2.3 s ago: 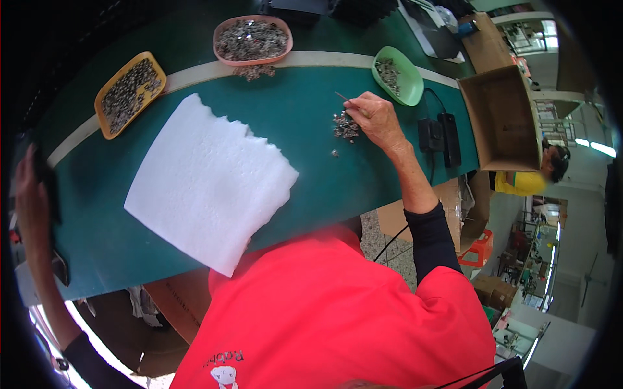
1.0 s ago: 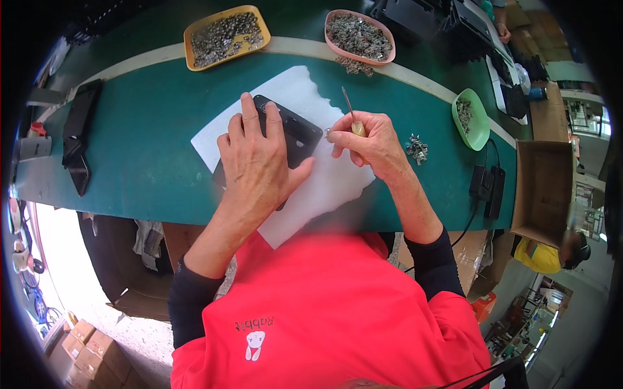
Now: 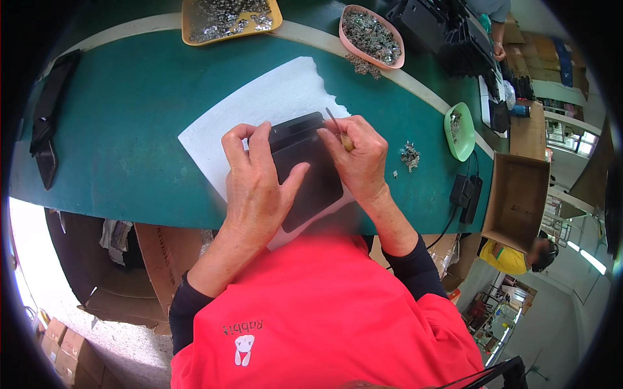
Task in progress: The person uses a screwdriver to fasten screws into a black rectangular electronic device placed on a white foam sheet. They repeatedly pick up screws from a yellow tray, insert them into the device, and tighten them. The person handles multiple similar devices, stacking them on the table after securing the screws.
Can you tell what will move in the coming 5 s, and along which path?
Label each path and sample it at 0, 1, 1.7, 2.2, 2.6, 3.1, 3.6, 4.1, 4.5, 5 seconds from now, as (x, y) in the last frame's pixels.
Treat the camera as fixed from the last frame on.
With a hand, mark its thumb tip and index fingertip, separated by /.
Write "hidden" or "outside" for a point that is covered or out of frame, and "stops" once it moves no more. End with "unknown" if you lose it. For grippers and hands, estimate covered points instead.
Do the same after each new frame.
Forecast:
black rectangular device: (300, 173) (297, 173) (298, 172) (298, 171) (289, 169) (282, 163) (283, 163) (294, 170) (295, 171) (301, 169)
yellow-handled screwdriver: (343, 135) (318, 115) (340, 123) (338, 118) (346, 104) (311, 126) (309, 129) (316, 132) (314, 133) (315, 125)
left hand: (299, 168)/(267, 124) (297, 170)/(265, 127) (297, 169)/(266, 127) (297, 170)/(265, 127) (285, 163)/(254, 121) (298, 150)/(289, 110) (297, 152)/(290, 110) (306, 158)/(289, 115) (304, 161)/(290, 119) (304, 159)/(292, 119)
right hand: (324, 130)/(331, 122) (327, 123)/(335, 125) (331, 128)/(334, 127) (325, 126)/(333, 130) (328, 115)/(330, 117) (332, 148)/(313, 121) (329, 154)/(311, 123) (336, 151)/(318, 124) (335, 162)/(317, 127) (339, 148)/(321, 123)

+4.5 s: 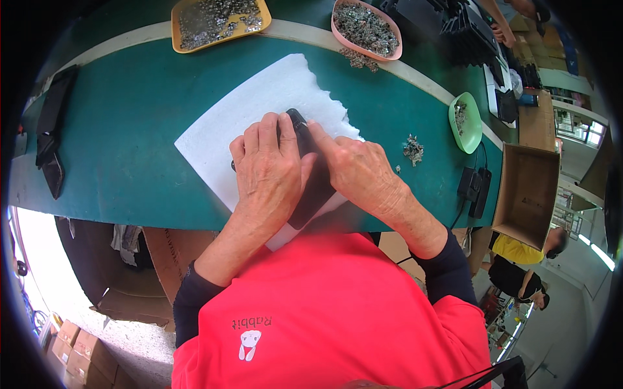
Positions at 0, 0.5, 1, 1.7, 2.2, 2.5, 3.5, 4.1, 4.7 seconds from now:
black rectangular device: (294, 169) (301, 167) (303, 168) (306, 169) (307, 167) (309, 167) (311, 162) (313, 164) (317, 163)
left hand: (303, 159)/(286, 117) (304, 156)/(288, 117) (304, 161)/(290, 121) (303, 164)/(295, 126) (307, 164)/(297, 128) (305, 162)/(297, 128) (306, 152)/(302, 124) stops
right hand: (335, 158)/(315, 123) (338, 144)/(318, 119) (336, 145)/(312, 113) (335, 152)/(310, 118) (335, 148)/(318, 122) (328, 142)/(318, 125) (334, 127)/(316, 119) stops

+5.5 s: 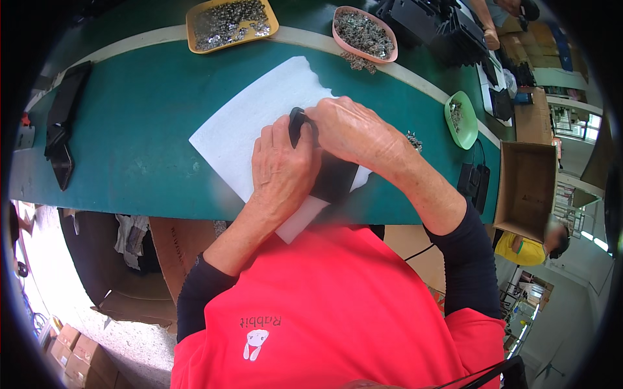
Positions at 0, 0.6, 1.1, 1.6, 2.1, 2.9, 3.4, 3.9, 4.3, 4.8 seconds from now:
black rectangular device: (317, 160) (317, 156) (298, 159) (289, 143) stops
yellow-handled screwdriver: (311, 117) (354, 126) (352, 120) (339, 75) (324, 69) (351, 111) (350, 100) (324, 97) (313, 100) (314, 132)
left hand: (309, 150)/(308, 123) (288, 135)/(282, 112) (300, 123)/(316, 112) (280, 57)/(282, 49) (219, 37)/(222, 33) (315, 98)/(320, 89) (307, 111)/(305, 106) (296, 108)/(295, 106) (277, 111)/(276, 107) (276, 109)/(275, 102)
right hand: (326, 123)/(313, 116) (345, 129)/(335, 114) (351, 125)/(341, 123) (348, 80)/(346, 73) (344, 74)/(341, 69) (329, 100)/(326, 98) (317, 107)/(313, 99) (311, 106)/(305, 101) (319, 105)/(317, 101) (327, 116)/(327, 114)

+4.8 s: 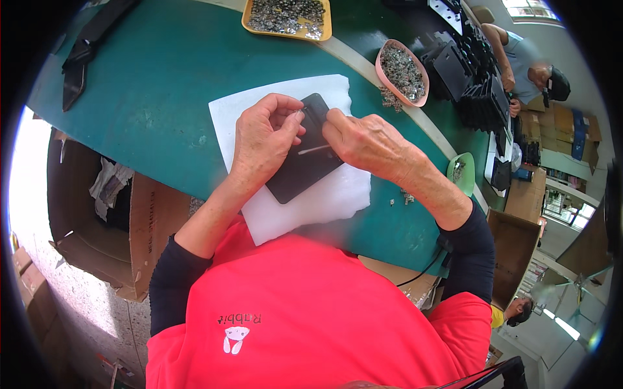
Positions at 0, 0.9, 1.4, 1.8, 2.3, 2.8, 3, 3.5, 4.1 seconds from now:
yellow-handled screwdriver: (325, 148) (345, 110) (330, 103) (330, 104) (329, 102) (324, 105) (324, 104) (331, 104) (335, 136)
left hand: (299, 114)/(300, 107) (293, 108)/(292, 102) (294, 101)/(297, 96) (284, 96)/(284, 88) (287, 94)/(280, 90) (286, 94)/(271, 93) (288, 96)/(276, 95) (296, 117)/(295, 99) (308, 141)/(300, 103)
right hand: (342, 138)/(344, 136) (326, 127)/(329, 119) (319, 122)/(323, 116) (317, 121)/(320, 114) (318, 123)/(321, 117) (314, 122)/(317, 116) (314, 122)/(318, 115) (318, 124)/(321, 115) (347, 150)/(340, 132)

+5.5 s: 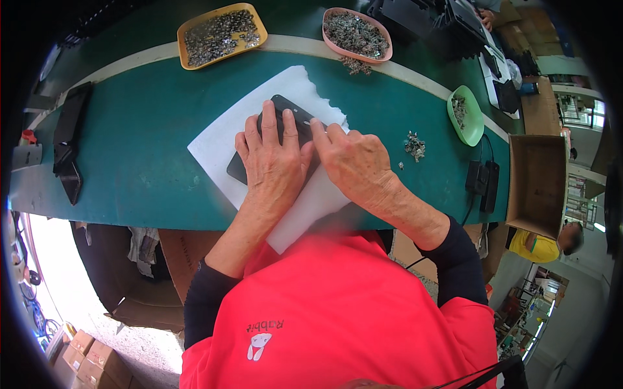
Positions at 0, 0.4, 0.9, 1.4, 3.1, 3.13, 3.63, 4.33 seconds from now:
black rectangular device: (276, 144) (275, 146) (282, 150) (278, 151) (278, 151) (277, 151) (275, 149) (305, 121)
yellow-handled screwdriver: (316, 127) (321, 128) (328, 128) (287, 117) hidden hidden hidden (349, 109)
left hand: (299, 147)/(288, 112) (296, 145)/(290, 111) (299, 145)/(271, 110) (297, 151)/(266, 116) (293, 157)/(272, 114) (292, 157)/(273, 115) (277, 143)/(266, 111) (279, 110)/(289, 98)
right hand: (330, 149)/(320, 124) (321, 150)/(322, 143) (345, 144)/(326, 124) (307, 134)/(291, 110) (305, 140)/(289, 117) (303, 141)/(288, 119) (282, 140)/(282, 136) (344, 119)/(335, 116)

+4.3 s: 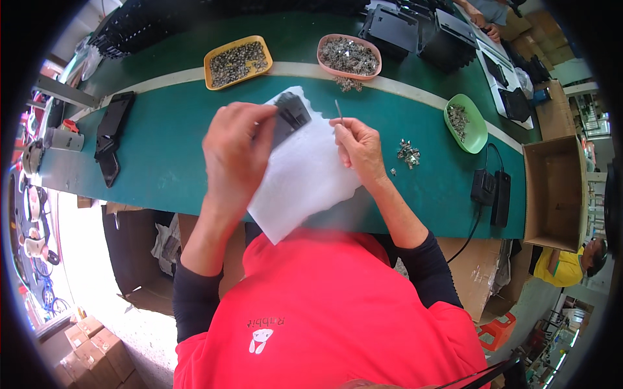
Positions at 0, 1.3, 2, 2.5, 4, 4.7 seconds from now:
black rectangular device: (279, 122) (270, 149) stops
yellow-handled screwdriver: (341, 121) (311, 167) (317, 135) (350, 132) (312, 121) (295, 84)
left hand: (267, 117)/(272, 106) (295, 170)/(293, 163) (299, 165)/(292, 146) (304, 170)/(299, 149) (308, 171)/(302, 148) (314, 162)/(300, 132)
right hand: (335, 129)/(330, 128) (322, 173)/(325, 172) (321, 142)/(321, 139) (336, 139)/(336, 134) (297, 131)/(306, 124) (286, 95)/(298, 94)

